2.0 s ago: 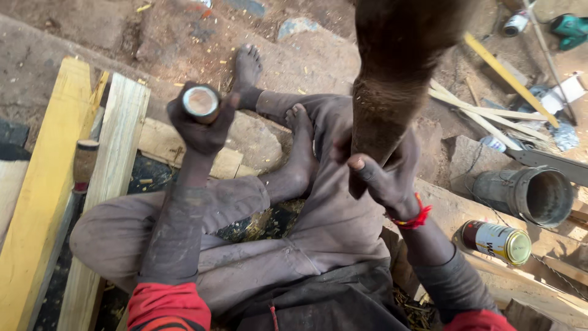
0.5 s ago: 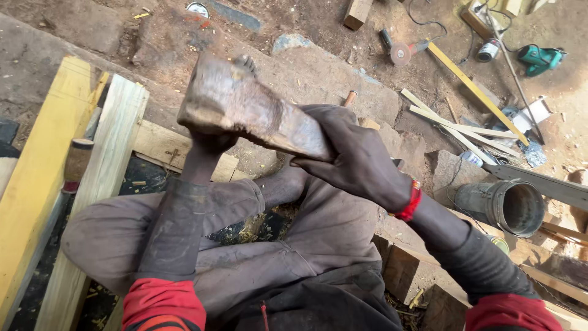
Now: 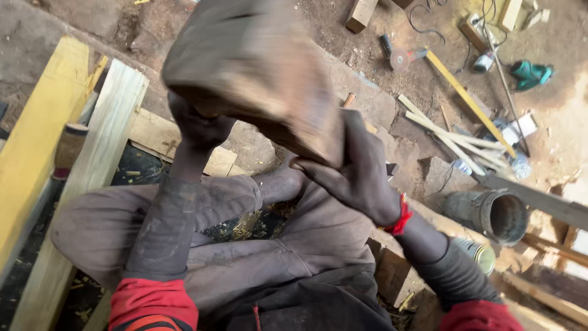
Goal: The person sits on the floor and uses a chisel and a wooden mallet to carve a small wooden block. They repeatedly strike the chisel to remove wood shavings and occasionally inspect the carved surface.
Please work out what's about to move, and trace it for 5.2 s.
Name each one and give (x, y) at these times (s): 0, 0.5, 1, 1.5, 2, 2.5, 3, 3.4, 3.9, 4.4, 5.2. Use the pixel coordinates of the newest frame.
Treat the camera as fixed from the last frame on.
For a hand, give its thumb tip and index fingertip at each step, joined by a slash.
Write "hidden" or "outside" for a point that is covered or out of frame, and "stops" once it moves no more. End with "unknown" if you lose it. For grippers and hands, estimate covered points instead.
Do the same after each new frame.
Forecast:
wooden mallet: (262, 83) (240, 116) (339, 141) (344, 136) (345, 133) (337, 130) (335, 132) (338, 128) (334, 127) (332, 128) (362, 124)
wide chisel with orange blade: hidden hidden (136, 78) (171, 139) (165, 136) stops
narrow chisel with maroon collar: (66, 160) (66, 160) (66, 160) (66, 160) (78, 143) (64, 132) (151, 101) (177, 87) (176, 99) (178, 102) (220, 124)
left hand: (240, 111)/(224, 91) (242, 120)/(221, 98) (160, 80)/(138, 70) (180, 126)/(159, 117) (92, 156)/(57, 149) (87, 135)/(55, 125) (139, 104)/(158, 90) (205, 88)/(190, 84) (208, 102)/(196, 109) (211, 102)/(198, 110) (241, 115)/(223, 122)
right hand: (294, 168)/(319, 118) (279, 172)/(298, 128) (334, 171)/(346, 162) (339, 164)/(348, 158) (340, 156)/(347, 150) (334, 159)/(341, 152) (332, 158)/(338, 155) (335, 156)/(342, 155) (331, 155)/(342, 156) (329, 156)/(341, 157) (343, 162)/(349, 154)

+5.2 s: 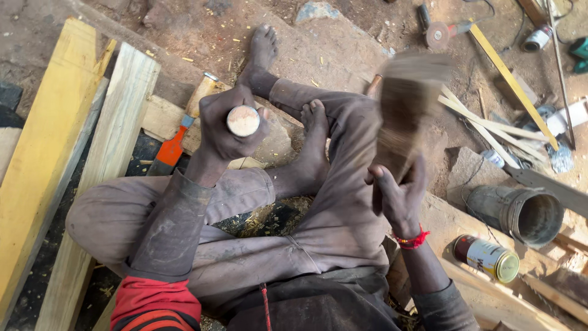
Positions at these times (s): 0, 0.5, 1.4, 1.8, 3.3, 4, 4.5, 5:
wooden mallet: (402, 124) (308, 135) (307, 148) (269, 117) (365, 118) (371, 112) stops
wide chisel with orange blade: (185, 124) (185, 124) (185, 124) (185, 124) (185, 124) (185, 96) (136, 52) (181, 79)
narrow chisel with maroon collar: (243, 123) (240, 121) (237, 118) hidden (140, 106) hidden hidden (146, 137)
left hand: (266, 109)/(245, 117) (271, 123)/(257, 115) (256, 116)/(247, 101) (262, 113)/(253, 101) (155, 116)/(128, 96) (193, 104)/(175, 82) (164, 54)/(146, 49) (205, 70)/(184, 65)
right hand: (375, 166)/(382, 156) (310, 197)/(336, 148) (291, 194)/(321, 150) (290, 172)/(323, 119) (356, 154)/(371, 140) (359, 144)/(374, 135) (358, 147)/(376, 137) (357, 150)/(381, 144)

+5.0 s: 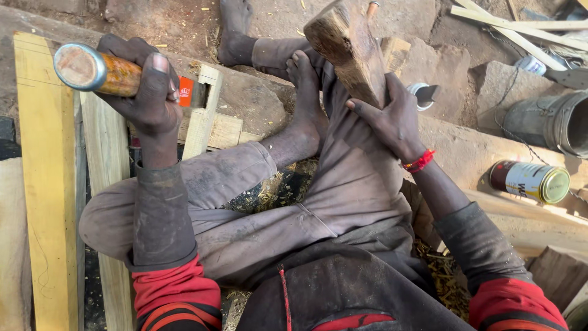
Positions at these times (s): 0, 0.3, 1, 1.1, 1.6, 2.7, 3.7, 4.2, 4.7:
wooden mallet: (352, 57) (349, 60) (237, 78) (244, 96) (312, 88) (194, 75) (188, 72) (179, 65) (193, 55)
wide chisel with orange blade: (133, 80) (151, 85) (162, 92) (160, 92) (153, 90) (152, 89) (147, 89) (145, 88) (171, 78)
left hand: (162, 64)/(141, 64) (183, 72)/(150, 58) (192, 72)/(149, 50) (192, 73)/(152, 52) (182, 71)/(152, 61) (176, 71)/(137, 48) (190, 61)/(151, 33) (150, 65)/(148, 44) (200, 63)/(164, 44)
right hand: (350, 103)/(376, 90) (347, 109)/(373, 88) (292, 166)/(321, 88) (292, 177)/(319, 93) (304, 157)/(358, 59) (259, 155)/(288, 92) (250, 150)/(283, 85) (249, 154)/(283, 98) (246, 148)/(281, 92)

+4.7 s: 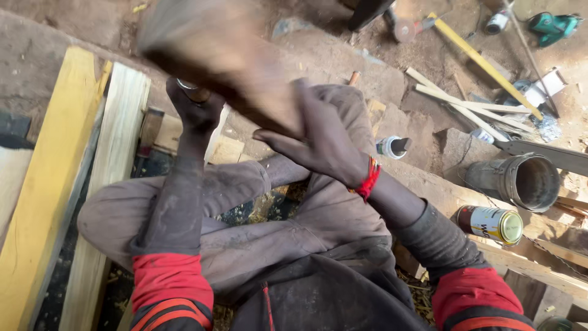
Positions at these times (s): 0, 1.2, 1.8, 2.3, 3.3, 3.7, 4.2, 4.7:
wooden mallet: (230, 64) (349, 120) (345, 117) (341, 117) (317, 95) (325, 105) (331, 106) (331, 96)
wide chisel with orange blade: (195, 92) (166, 87) (174, 96) (181, 101) (326, 156) (319, 164) (334, 161) (337, 155)
left hand: (217, 87)/(191, 69) (194, 76)/(177, 80) (202, 85)/(190, 85) (207, 95)/(191, 96) (361, 193)/(389, 182) (301, 86)/(314, 83) (273, 104)/(272, 98) (268, 96)/(262, 95)
right hand: (259, 138)/(288, 99) (343, 152)/(359, 146) (341, 152)/(351, 147) (335, 148)/(348, 136) (322, 150)/(315, 144) (312, 142)/(302, 145) (323, 140)/(318, 119) (324, 131)/(313, 127)

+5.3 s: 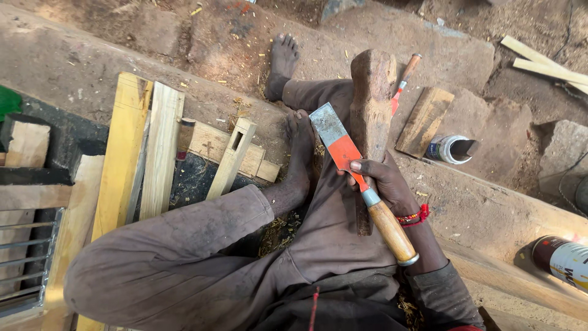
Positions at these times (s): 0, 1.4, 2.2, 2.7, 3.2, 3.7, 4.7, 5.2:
wooden mallet: (371, 120) (373, 137) (377, 135) (369, 133) (343, 132) (346, 136) (315, 43) (288, 42)
wide chisel with orange blade: (368, 194) (370, 192) (371, 191) (369, 189) (345, 196) (222, 95) (234, 78) (227, 80)
pale wooden piece with mortise slot: (231, 159) (205, 160) (230, 152) (231, 157) (195, 170) stops
left hand: (300, 122)/(300, 111) (299, 128)/(294, 112) (312, 127)/(303, 107) (209, 235)/(203, 226) (347, 245)/(355, 223) (237, 95)/(240, 63) (256, 61)/(236, 47) (245, 57)/(229, 45)
right hand: (353, 165)/(349, 151) (351, 167)/(350, 155) (354, 165)/(353, 154) (351, 164)/(351, 151) (343, 165)/(347, 136) (354, 159)/(353, 150) (304, 92)/(308, 89) (296, 80)/(302, 86)

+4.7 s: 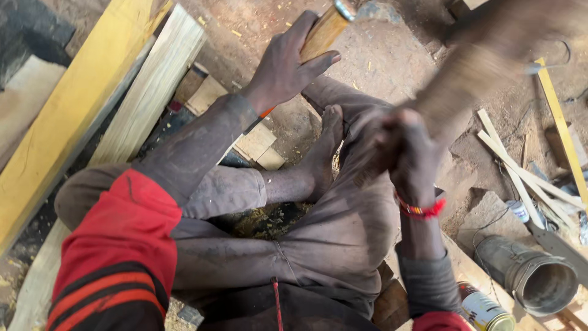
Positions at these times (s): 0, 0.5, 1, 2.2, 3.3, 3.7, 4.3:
wooden mallet: (459, 92) (451, 83) (402, 105) (245, 181) (248, 172) (410, 163) (425, 153)
wide chisel with orange blade: (299, 63) (293, 62) (282, 68) (14, 44) (122, 82) (197, 105) (203, 100)
left hand: (336, 58)/(317, 30) (331, 50)/(315, 25) (316, 66)/(306, 39) (35, 18)/outside (112, 71)/(126, 36) (209, 91)/(203, 61) (227, 86)/(227, 88)
right hand: (394, 124)/(388, 118) (408, 114)/(400, 119) (361, 143)/(367, 132) outside (300, 192)/(309, 186) (429, 201)/(417, 204) (440, 195)/(425, 202)

